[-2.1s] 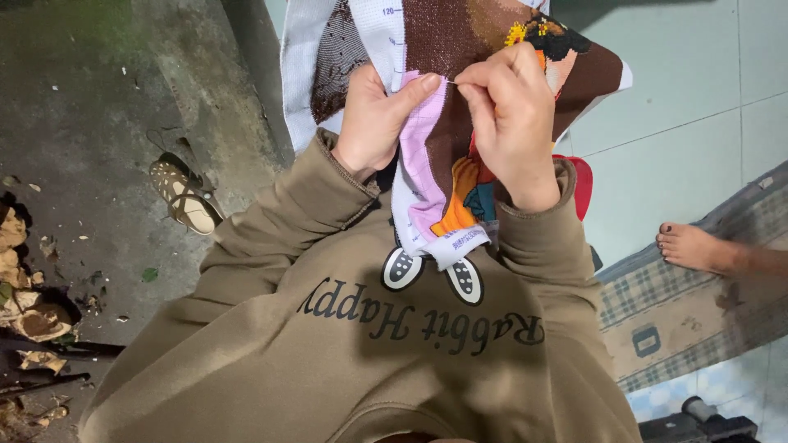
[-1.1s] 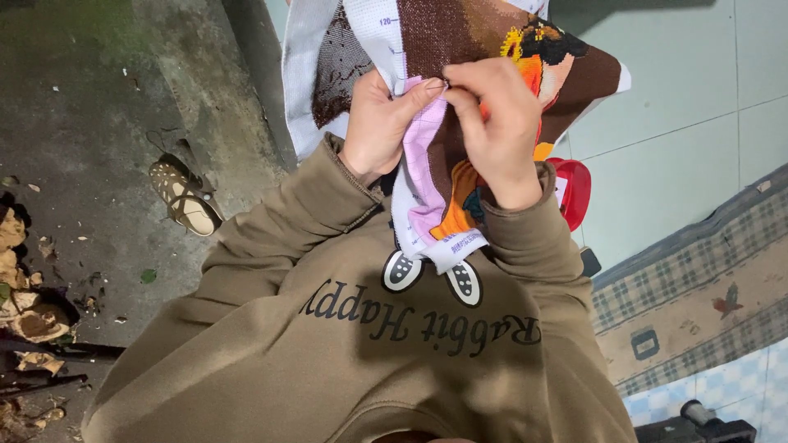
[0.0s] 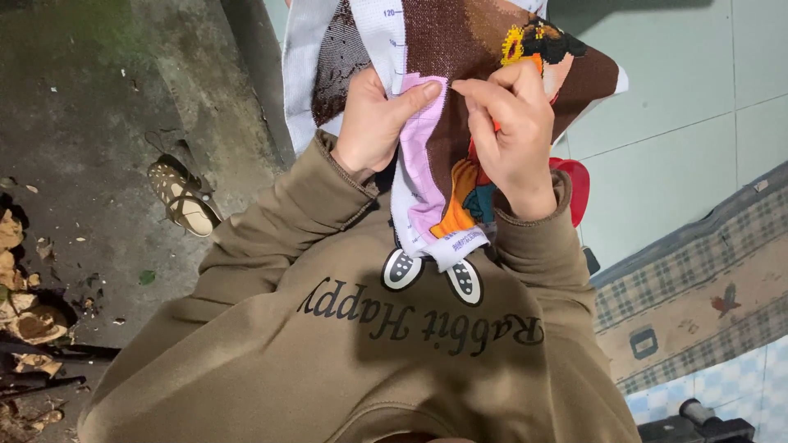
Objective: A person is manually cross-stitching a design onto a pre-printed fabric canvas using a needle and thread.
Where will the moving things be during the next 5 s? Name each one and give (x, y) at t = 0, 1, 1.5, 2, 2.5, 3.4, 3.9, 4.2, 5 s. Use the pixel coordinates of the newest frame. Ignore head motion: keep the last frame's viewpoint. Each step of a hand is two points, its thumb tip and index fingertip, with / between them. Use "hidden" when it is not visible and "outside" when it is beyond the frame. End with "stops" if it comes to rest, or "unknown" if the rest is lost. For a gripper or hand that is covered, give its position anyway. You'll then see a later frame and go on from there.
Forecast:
needle with brown thread: (451, 86) (449, 88) (449, 88) (472, 94) (451, 95) (451, 91) (451, 92) (452, 95) (457, 103)
right hand: (481, 93)/(459, 82) (471, 77)/(459, 83) (465, 80)/(459, 82) (497, 95)/(488, 99) (475, 91)/(461, 87) (474, 86)/(461, 88) (470, 83)/(459, 88) (463, 86)/(450, 83) (481, 95)/(466, 94)

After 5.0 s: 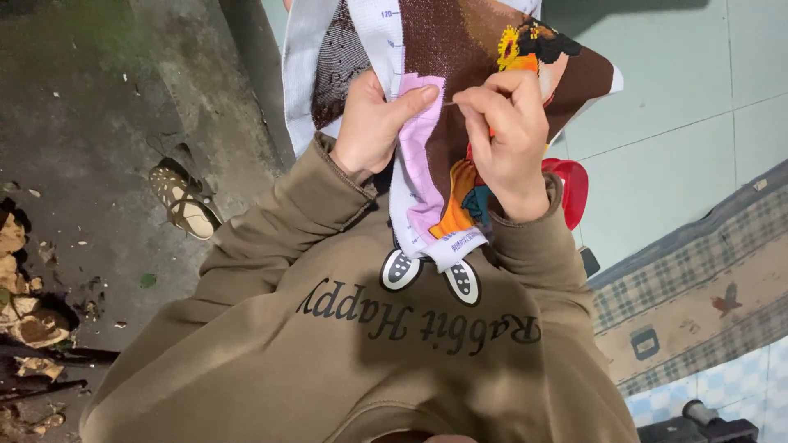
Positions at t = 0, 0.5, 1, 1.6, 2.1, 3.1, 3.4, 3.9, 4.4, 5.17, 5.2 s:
needle with brown thread: (449, 103) (445, 95) (447, 96) (447, 96) (490, 97) (486, 100) (484, 100) (508, 84) (521, 93) (449, 91) (450, 89)
left hand: (434, 94)/(432, 73) (434, 96)/(431, 73) (433, 95)/(433, 78) (437, 96)/(436, 78) (434, 93)/(431, 81) (462, 112)/(452, 72) (450, 89)/(455, 94) (400, 89)/(378, 75) (436, 81)/(431, 77) (435, 89)/(437, 68) (435, 89)/(436, 70)
right hand: (472, 95)/(458, 95) (467, 100)/(452, 89) (464, 92)/(454, 94) (458, 88)/(453, 90) (511, 98)/(506, 100) (498, 99)/(494, 99) (500, 97)/(497, 97) (523, 80)/(520, 80) (531, 91)/(528, 98) (477, 98)/(456, 86) (479, 96)/(460, 86)

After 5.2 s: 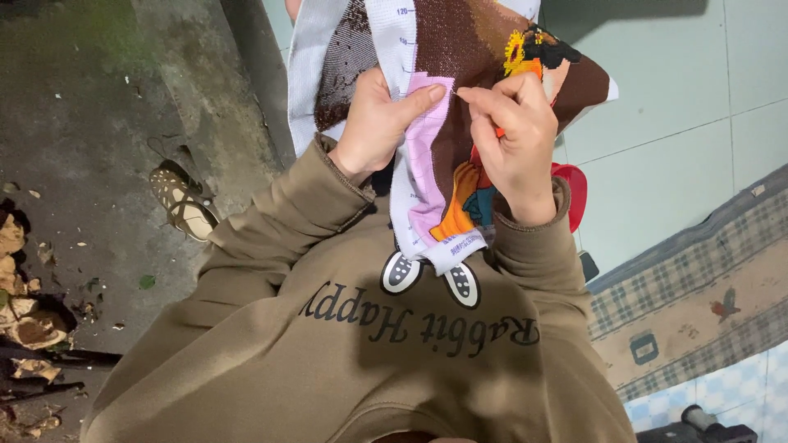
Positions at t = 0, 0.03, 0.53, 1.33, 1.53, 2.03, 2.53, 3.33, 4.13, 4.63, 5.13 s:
needle with brown thread: (457, 94) (458, 92) (450, 105) (455, 95) (458, 94) (456, 98) (454, 99) (450, 100) (455, 100) (454, 100) (481, 102)
right hand: (485, 101)/(464, 89) (487, 99)/(468, 89) (488, 95)/(458, 99) (475, 94)/(466, 93) (477, 90)/(466, 95) (476, 91)/(463, 95) (472, 94)/(447, 93) (474, 100)/(458, 94) (471, 98)/(462, 98) (473, 93)/(460, 96) (464, 94)/(448, 100)

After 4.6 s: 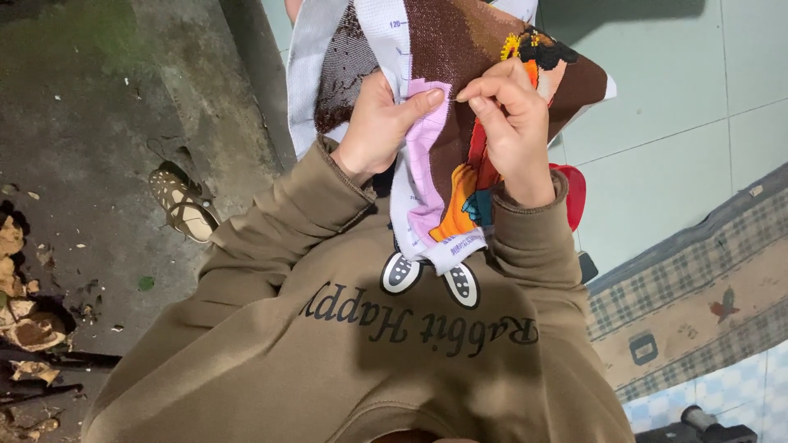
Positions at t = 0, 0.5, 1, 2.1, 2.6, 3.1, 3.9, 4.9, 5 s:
needle with brown thread: (453, 100) (480, 101) (510, 103) (495, 100) (467, 106) (452, 110) (448, 95) stops
right hand: (473, 92)/(460, 96) (463, 93)/(447, 99) (519, 100)/(516, 105) (506, 88)/(507, 87) (476, 95)/(471, 97) (479, 95)/(467, 99) (473, 104)/(453, 92) (468, 91)/(457, 93) (467, 91)/(456, 93)

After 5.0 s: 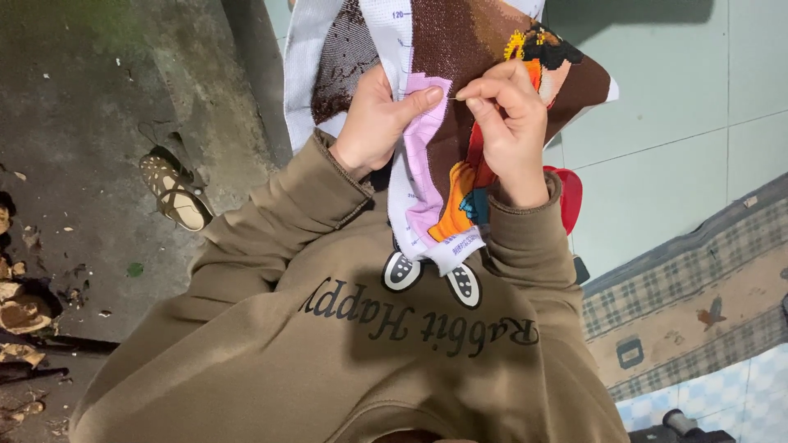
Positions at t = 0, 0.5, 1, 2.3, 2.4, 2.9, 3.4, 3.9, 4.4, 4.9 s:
needle with brown thread: (452, 97) (471, 106) (493, 116) (456, 100) (456, 100) (456, 100) (484, 116) (451, 95) stops
left hand: (441, 93)/(438, 72) (444, 95)/(442, 80) (443, 91)/(438, 92) (445, 93)/(446, 76) (446, 93)/(446, 74) (449, 96)/(450, 78) (441, 88)/(439, 85) (440, 89)/(442, 73) stops
right hand: (470, 93)/(459, 94) (455, 94)/(444, 97) (501, 121)/(496, 125) (475, 96)/(463, 95) (477, 97)/(462, 95) (464, 96)/(463, 97) (501, 115)/(489, 121) (472, 104)/(460, 91) (468, 100)/(462, 95) (472, 92)/(458, 93)

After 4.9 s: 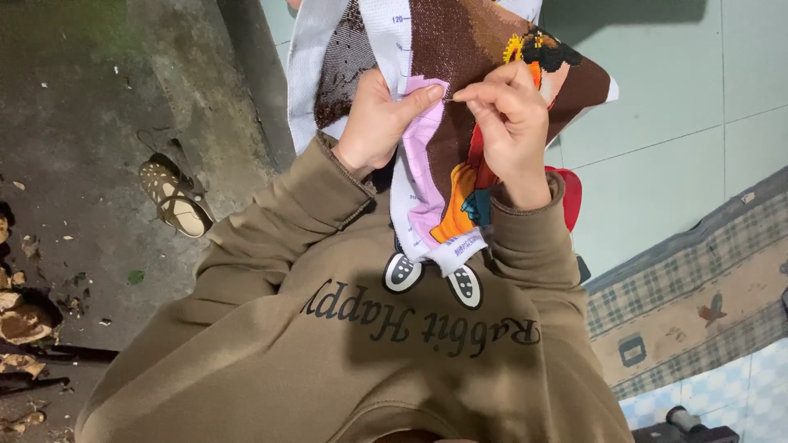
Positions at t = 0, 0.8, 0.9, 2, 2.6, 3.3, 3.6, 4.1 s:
needle with brown thread: (449, 101) (450, 98) (451, 97) (454, 97) (454, 98) (495, 100) (493, 101) (487, 82)
left hand: (442, 91)/(443, 72) (442, 93)/(443, 77) (443, 93)/(444, 77) (445, 92)/(446, 74) (446, 91)/(447, 74) (438, 91)/(436, 78) (441, 90)/(440, 78) (378, 52)/(363, 64)
right hand: (471, 93)/(457, 94) (482, 103)/(459, 93) (478, 99)/(460, 93) (482, 97)/(463, 92) (475, 92)/(461, 92) (508, 99)/(501, 98) (503, 98)/(500, 101) (493, 81)/(491, 84)

